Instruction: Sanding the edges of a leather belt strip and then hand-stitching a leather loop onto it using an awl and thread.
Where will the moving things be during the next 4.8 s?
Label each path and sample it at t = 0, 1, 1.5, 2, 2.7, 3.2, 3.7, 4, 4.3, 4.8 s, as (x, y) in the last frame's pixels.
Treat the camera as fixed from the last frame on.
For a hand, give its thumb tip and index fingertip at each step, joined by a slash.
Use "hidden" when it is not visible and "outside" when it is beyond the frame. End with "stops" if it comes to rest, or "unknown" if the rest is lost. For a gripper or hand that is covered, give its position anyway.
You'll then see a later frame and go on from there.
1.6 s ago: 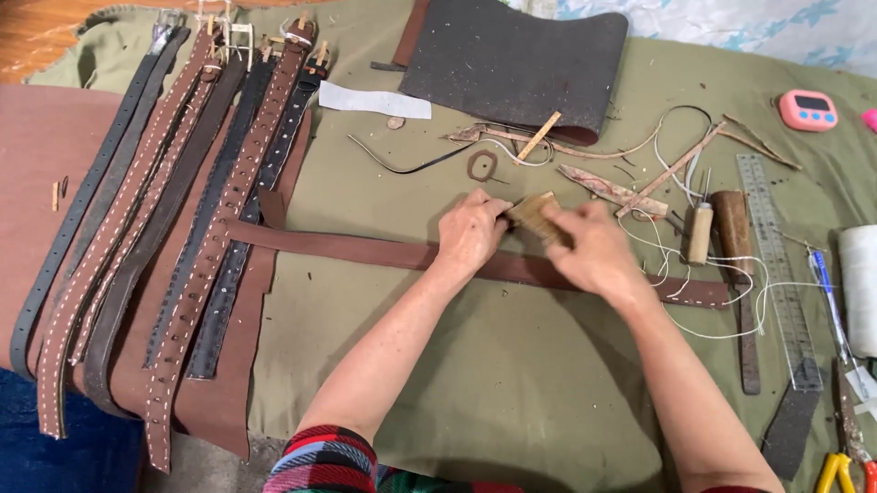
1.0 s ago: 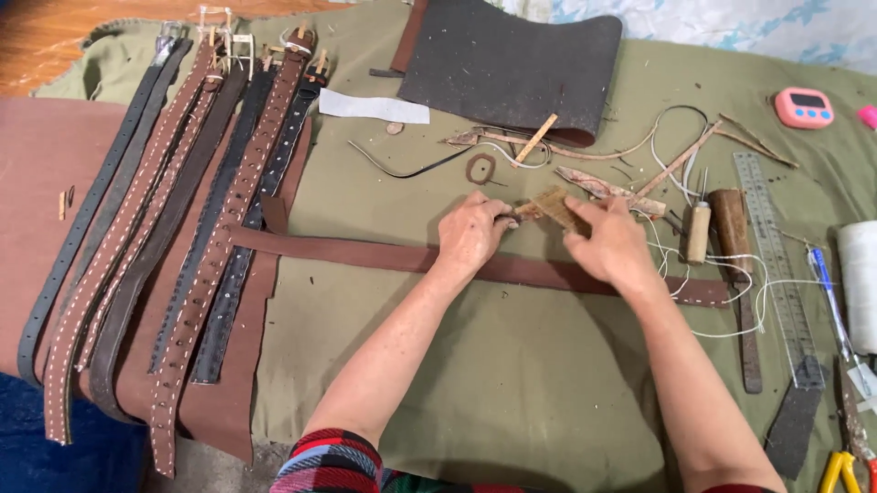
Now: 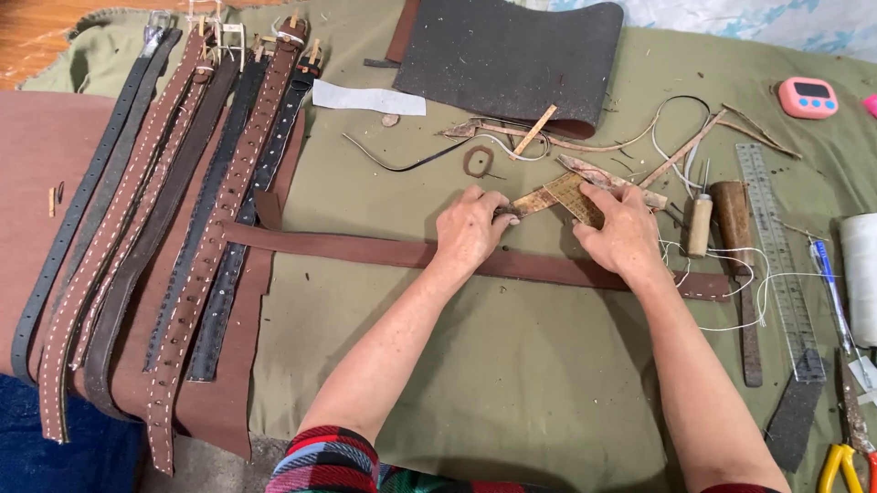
tan sandpaper sheet: (575, 200) (544, 216) (535, 223) (570, 202) (539, 219) (552, 213) (566, 207) (551, 212) (539, 226) (555, 213)
small rusty flat blade: (529, 204) (547, 194) (547, 198) (533, 207) (556, 196) (524, 218) (534, 215) (523, 219) (544, 203) (527, 218)
left hand: (510, 223)/(504, 207) (513, 233)/(510, 223) (506, 230)/(507, 202) (509, 227)/(510, 209) (511, 230)/(509, 204) (528, 233)/(516, 206) (524, 236)/(513, 217) stops
right hand: (580, 230)/(584, 192) (556, 243)/(549, 202) (546, 254)/(538, 218) (575, 231)/(574, 198) (553, 249)/(545, 213) (562, 247)/(557, 210) (573, 236)/(568, 200) (567, 244)/(560, 208) (555, 256)/(545, 221) (569, 243)/(562, 208)

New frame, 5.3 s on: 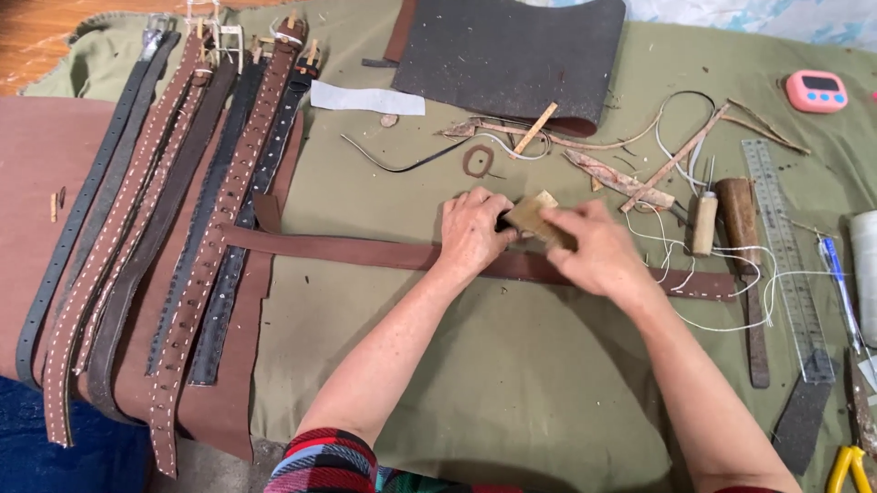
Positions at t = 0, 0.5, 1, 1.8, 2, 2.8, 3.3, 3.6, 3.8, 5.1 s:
tan sandpaper sheet: (537, 222) (534, 223) (559, 207) (556, 210) (529, 228) (535, 221) (555, 207) (542, 217) (563, 204) (597, 184)
small rusty flat blade: (543, 200) (543, 199) (528, 210) (525, 213) (540, 200) (541, 197) (520, 215) (509, 218) (526, 211) (533, 202)
left hand: (513, 240)/(510, 211) (511, 239)/(508, 209) (520, 233)/(511, 212) (518, 232)/(509, 213) (510, 236)/(508, 211) (514, 235)/(507, 209) (516, 232)/(510, 209) (512, 235)/(507, 209) (516, 231)/(508, 209) (523, 233)/(530, 196)
right hand: (553, 251)/(543, 214) (550, 254)/(540, 220) (576, 238)/(571, 201) (571, 241)/(566, 205) (546, 258)/(540, 222) (550, 251)/(544, 215) (563, 240)/(564, 202) (552, 247)/(551, 209) (572, 238)/(575, 196) (584, 208)/(596, 171)

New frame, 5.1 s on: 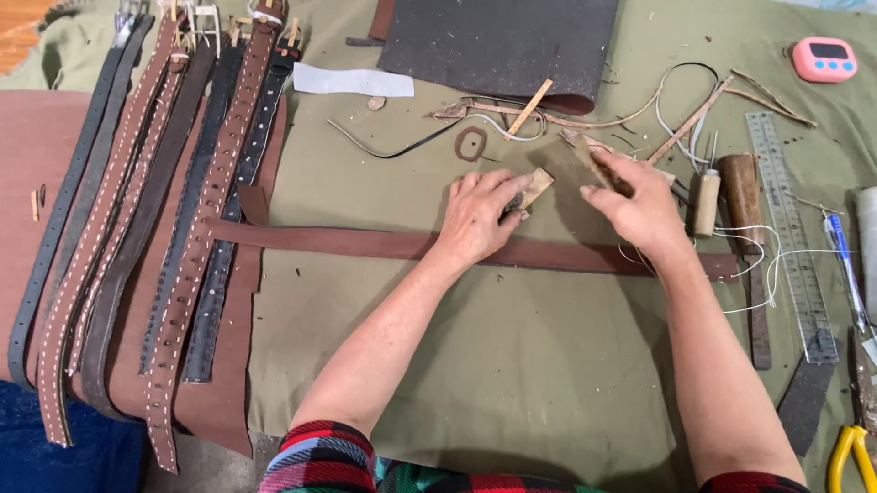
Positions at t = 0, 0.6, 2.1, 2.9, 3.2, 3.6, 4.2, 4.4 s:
tan sandpaper sheet: (598, 167) (574, 180) (573, 180) (547, 200) (555, 194) (531, 210) (548, 199) (527, 215)
small rusty flat blade: (532, 188) (507, 194) (523, 193) (505, 199) (505, 201) (491, 202) (494, 203) (520, 188)
left hand: (522, 220)/(528, 182) (502, 222)/(509, 171) (509, 186)/(499, 179) (508, 216)/(504, 192) stops
right hand: (584, 193)/(596, 153) (568, 215)/(581, 169) (570, 209)/(583, 166) (558, 229)/(551, 189) (571, 224)/(562, 186) (551, 240)/(538, 201) (567, 229)/(563, 190) (551, 245)/(541, 205)

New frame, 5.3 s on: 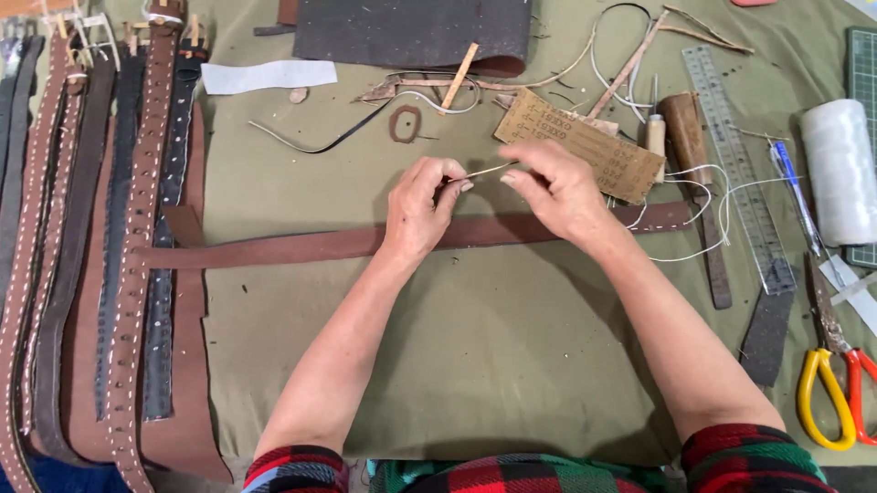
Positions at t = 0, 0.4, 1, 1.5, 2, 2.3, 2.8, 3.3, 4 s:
tan sandpaper sheet: (582, 145) (582, 145) (560, 143) (634, 104) (655, 118) stops
small rusty flat blade: (485, 171) (519, 169) stops
partly stitched brown leather strip: (445, 236) (445, 236) (445, 236) (445, 236) (365, 265) (350, 277) (378, 259) (379, 271) (373, 272)
white thread with needle: (695, 205) (695, 205) (695, 205) (695, 205) (594, 201) (686, 221) (686, 221) (588, 203) (575, 215)
left hand: (466, 181)/(463, 176) (514, 216)/(497, 181) (537, 230)/(530, 215) (542, 239)/(536, 214) (466, 246)/(473, 228) (466, 252)/(471, 227) (507, 266)/(523, 206) (499, 207)/(506, 210) (499, 202)/(508, 205)
right hand: (507, 175)/(497, 153) (588, 116)/(588, 101) (568, 182)/(578, 131) (671, 99)/(676, 82) (593, 177)/(583, 173) (549, 218)/(537, 204) (551, 213)/(541, 207) (614, 160)/(606, 153) (570, 178)/(559, 172)

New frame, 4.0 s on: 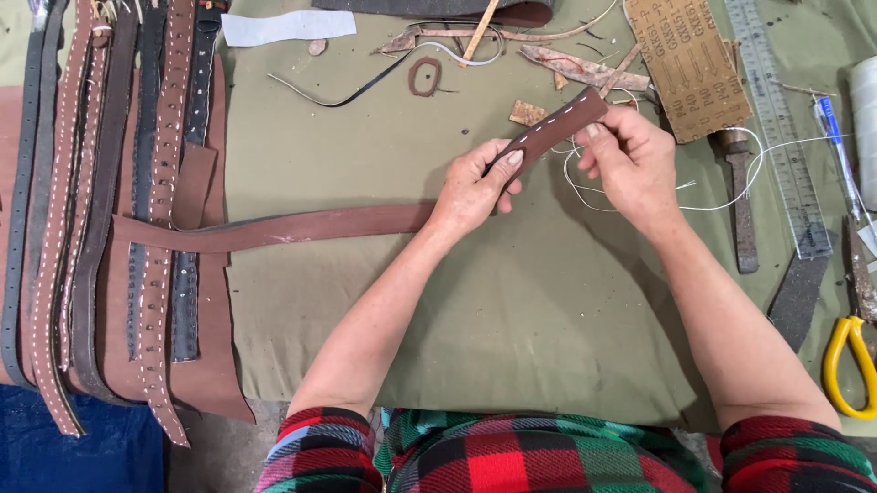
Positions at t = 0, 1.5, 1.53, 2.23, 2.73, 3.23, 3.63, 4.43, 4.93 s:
tan sandpaper sheet: (688, 66) (688, 66) (688, 66) (688, 66) (688, 66) (688, 66) (688, 66) outside (608, 48)
partly stitched brown leather strip: (388, 219) (389, 211) (389, 211) (362, 218) (333, 229) (321, 230) (320, 215) (383, 203) (383, 210)
white thread with needle: (596, 171) (580, 159) (580, 159) hidden hidden hidden (709, 152) stops
wooden-handled awl: (699, 51) (699, 51) (699, 51) (699, 51) (699, 51) (699, 51) (699, 51) (699, 51) (696, 84)
wooden-handled leather knife: (740, 181) (740, 181) (740, 181) (740, 181) (740, 181) (740, 181) (740, 181) (740, 181) (742, 60)
left hand: (517, 154)/(527, 158) (540, 196)/(543, 192) (540, 197)/(542, 194) (530, 197)/(535, 197) (535, 192)/(538, 182) (524, 184)/(523, 178) (528, 181)/(522, 180) stops
right hand: (593, 128)/(582, 122) (575, 132)/(569, 145) (583, 128)/(577, 141) unknown

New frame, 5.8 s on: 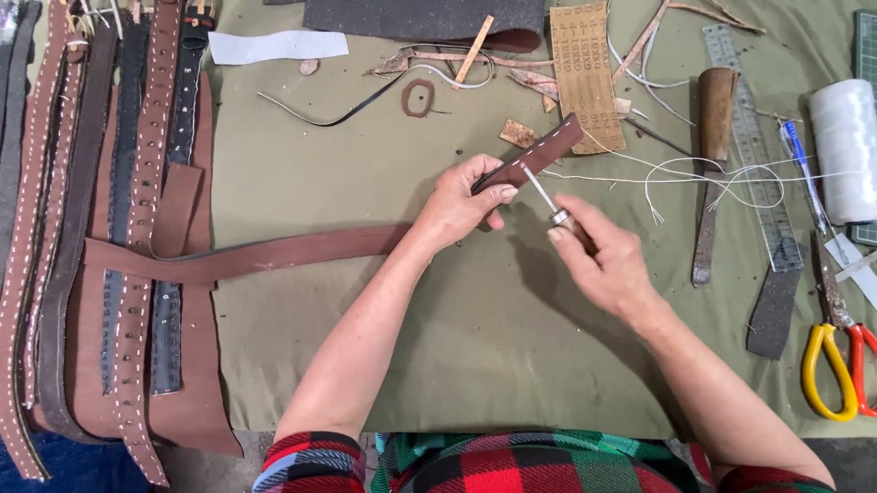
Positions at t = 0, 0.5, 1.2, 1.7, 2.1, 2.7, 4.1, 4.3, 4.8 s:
partly stitched brown leather strip: (354, 242) (356, 242) (358, 244) (357, 242) (360, 237) (368, 229) (394, 212) (390, 209) (398, 202)
wooden-handled awl: (559, 216) (549, 223) (548, 222) (543, 221) (518, 199) (532, 199) (551, 145) (545, 141) (555, 144)
left hand: (509, 191)/(509, 179) (509, 193)/(511, 179) (507, 187)/(512, 171) (502, 185)/(509, 177) (472, 158)/(488, 142) (494, 173)/(508, 165) (516, 186)/(525, 190) stops
right hand: (560, 234)/(562, 202) (547, 238)/(548, 211) (546, 239)/(544, 212) (540, 238)/(540, 208) (508, 208)/(506, 181) (561, 156)/(522, 204) (539, 145)/(511, 193) (532, 138)/(509, 193) (544, 144)/(522, 195)

